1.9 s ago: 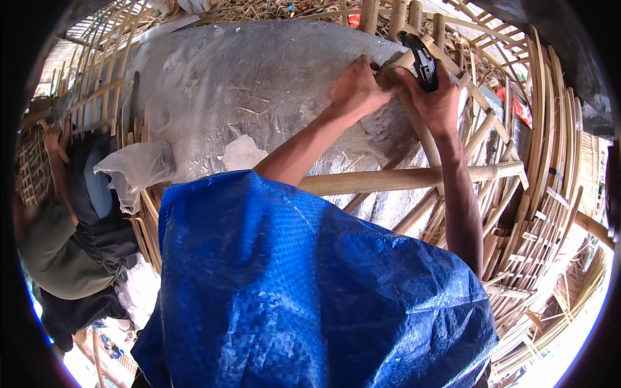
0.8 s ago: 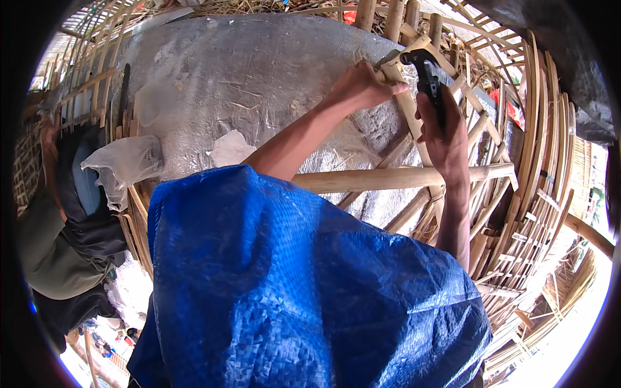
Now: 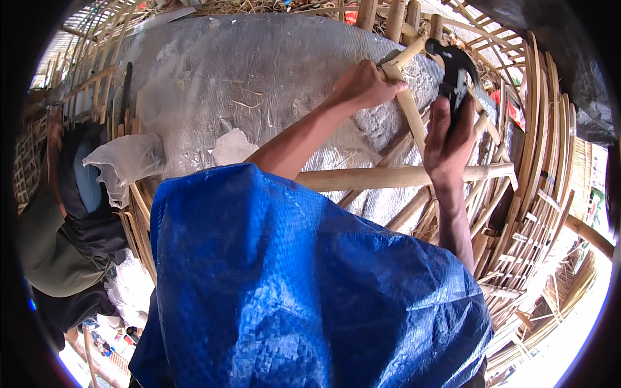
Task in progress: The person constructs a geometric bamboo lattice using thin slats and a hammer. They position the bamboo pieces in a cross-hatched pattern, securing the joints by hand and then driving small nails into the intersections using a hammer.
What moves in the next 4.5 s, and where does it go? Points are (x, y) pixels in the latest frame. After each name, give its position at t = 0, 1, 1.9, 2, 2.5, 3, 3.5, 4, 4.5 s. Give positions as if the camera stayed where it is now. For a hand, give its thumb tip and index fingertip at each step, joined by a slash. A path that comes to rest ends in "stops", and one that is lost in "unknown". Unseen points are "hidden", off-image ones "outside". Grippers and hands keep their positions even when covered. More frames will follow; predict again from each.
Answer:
black claw hammer: (454, 81) (438, 94) (434, 85) (478, 104) (469, 94) (456, 89) (419, 80) (461, 90) (454, 110)
bamboo lattice frame: (403, 178) (405, 179) (403, 176) (405, 178) (409, 177) (408, 172) (406, 171) (407, 169) (417, 178)
left hand: (409, 93)/(386, 90) (413, 91)/(389, 88) (408, 92)/(380, 88) (412, 98)/(383, 95) (410, 90)/(381, 85) (415, 88)/(380, 83) (407, 90)/(379, 82) (404, 88)/(360, 61) (394, 70)/(342, 14)
right hand: (438, 102)/(444, 99) (425, 105)/(433, 108) (432, 100)/(437, 95) (456, 109)/(462, 102) (452, 100)/(458, 91) (432, 90)/(443, 89) (422, 97)/(434, 93) (455, 99)/(456, 117) (450, 122)/(460, 125)

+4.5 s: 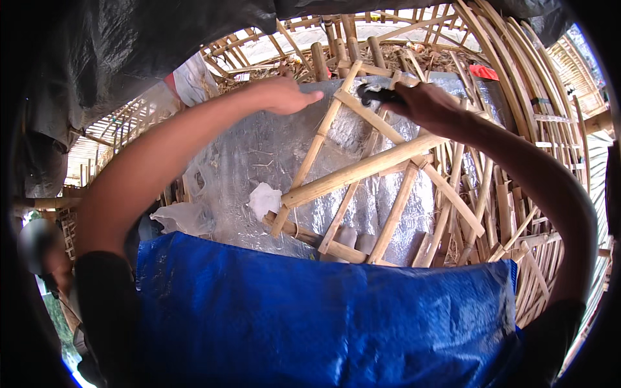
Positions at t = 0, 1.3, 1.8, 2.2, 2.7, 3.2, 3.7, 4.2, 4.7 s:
black claw hammer: (385, 96) (373, 83) (367, 79) (359, 95) (357, 93) (361, 88) (360, 84) (356, 86) (363, 87)
left hand: (326, 97)/(286, 81) (369, 125)/(330, 113) (370, 132)/(334, 112) (371, 134)/(334, 114) (372, 133)/(333, 115) (374, 135)/(335, 120) (371, 130)/(332, 112) (371, 133)/(332, 121) (372, 131)/(331, 115)
right hand: (384, 106)/(400, 104) (375, 90)/(378, 72) (366, 93)/(360, 72) (368, 104)/(359, 84) (366, 101)/(356, 83) (371, 93)/(363, 73) (367, 96)/(360, 79) stops

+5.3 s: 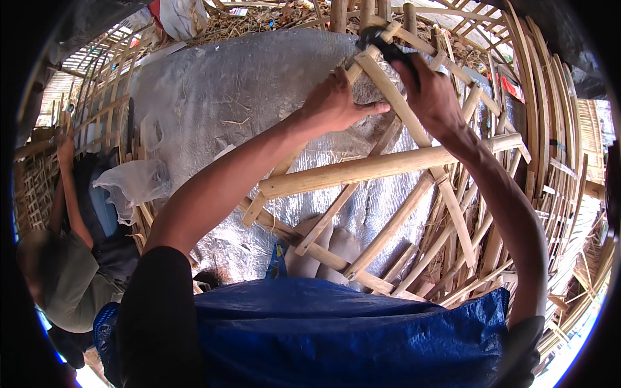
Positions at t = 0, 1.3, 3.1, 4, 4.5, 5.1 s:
black claw hammer: (396, 56) (489, 139) (479, 277) (497, 247) (452, 166) (430, 143)
bamboo lattice frame: (400, 163) (400, 162) (406, 169) (398, 132) (299, 94) (271, 90)
left hand: (383, 112)/(336, 74) (345, 44)/(309, 13) (348, 90)/(329, 83) (297, 9)/(282, 6) (190, 44)/(181, 47) (160, 53)/(153, 58)
right hand: (400, 66)/(406, 67) (471, 160)/(471, 168) (470, 263)/(467, 269) (490, 229)/(485, 238) (428, 157)/(431, 166) (404, 135)/(407, 150)

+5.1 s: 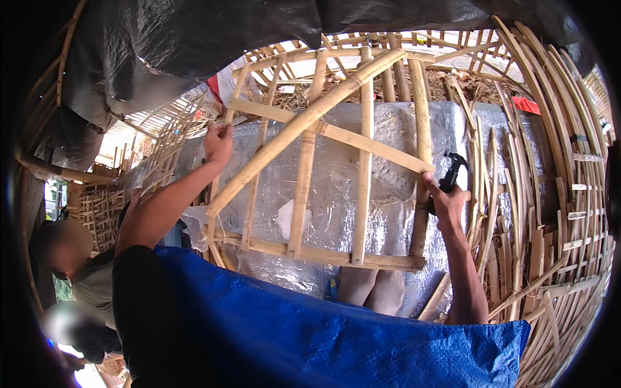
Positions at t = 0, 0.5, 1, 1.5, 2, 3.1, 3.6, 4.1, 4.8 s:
black claw hammer: (450, 178) (443, 176) (440, 172) (438, 168) (438, 170) (436, 169) (430, 171) (427, 169) (435, 170)
bamboo lattice frame: (320, 155) (315, 156) (305, 165) (304, 171) (314, 175) (324, 174) (321, 171) (316, 169) (321, 172)
left hand: (230, 125)/(224, 129) (222, 125)/(217, 130) (221, 131)/(216, 137) (222, 132)/(218, 139) (225, 158)/(229, 156) (238, 192)/(236, 185) (232, 192)/(230, 188) (228, 190)/(228, 189) (228, 184)/(226, 178)
right hand: (427, 175)/(435, 189) (417, 172)/(431, 188) (418, 169)/(426, 184) (415, 161)/(426, 180) (417, 165)/(424, 182) (415, 166)/(425, 179) (407, 167)/(420, 178) (405, 167)/(424, 185) (413, 165)/(431, 182)

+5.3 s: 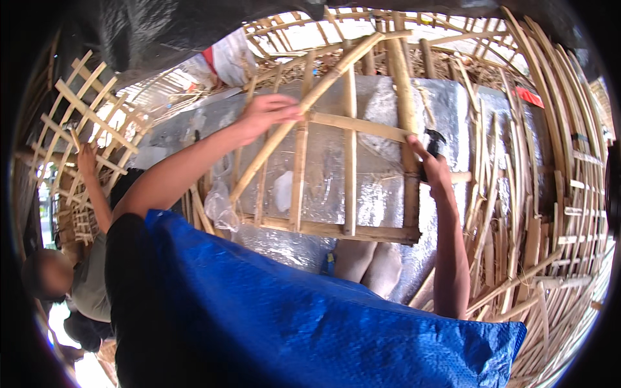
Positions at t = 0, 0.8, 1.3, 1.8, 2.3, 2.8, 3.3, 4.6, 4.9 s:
black claw hammer: (433, 149) (429, 146) (434, 144) (437, 137) (433, 133) (435, 135) (435, 135) (426, 143) (445, 137)
left hand: (293, 108)/(297, 104) (392, 117)/(390, 109) (400, 122)/(402, 116) (407, 120)/(405, 112) (407, 118)/(405, 110) (407, 124)/(407, 119) (406, 127)/(407, 124) (411, 130)/(407, 120) (411, 132)/(405, 120)
right hand: (411, 140)/(423, 158) (407, 141)/(413, 155) (409, 143)/(418, 157) (411, 140)/(426, 149) (410, 142)/(429, 151) (411, 143)/(430, 152) (410, 143)/(432, 152) (432, 162)/(446, 132) (435, 161)/(450, 131)

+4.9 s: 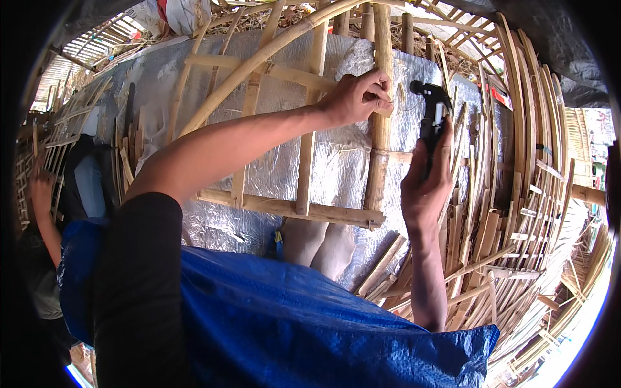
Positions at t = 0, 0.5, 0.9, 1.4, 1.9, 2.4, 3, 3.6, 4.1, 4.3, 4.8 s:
black claw hammer: (432, 120) (413, 127) (409, 124) (431, 123) (418, 123) (407, 123) (411, 123) (419, 112) (415, 118) (400, 121) (430, 113)
right hand: (416, 143)/(439, 116) (408, 148)/(432, 121) (409, 144)/(431, 116) (417, 146)/(442, 119) (416, 144)/(438, 115) (413, 142)/(431, 110) (407, 146)/(429, 113) (406, 141)/(421, 111) (410, 139)/(427, 108) (404, 140)/(413, 108) (415, 140)/(431, 111)

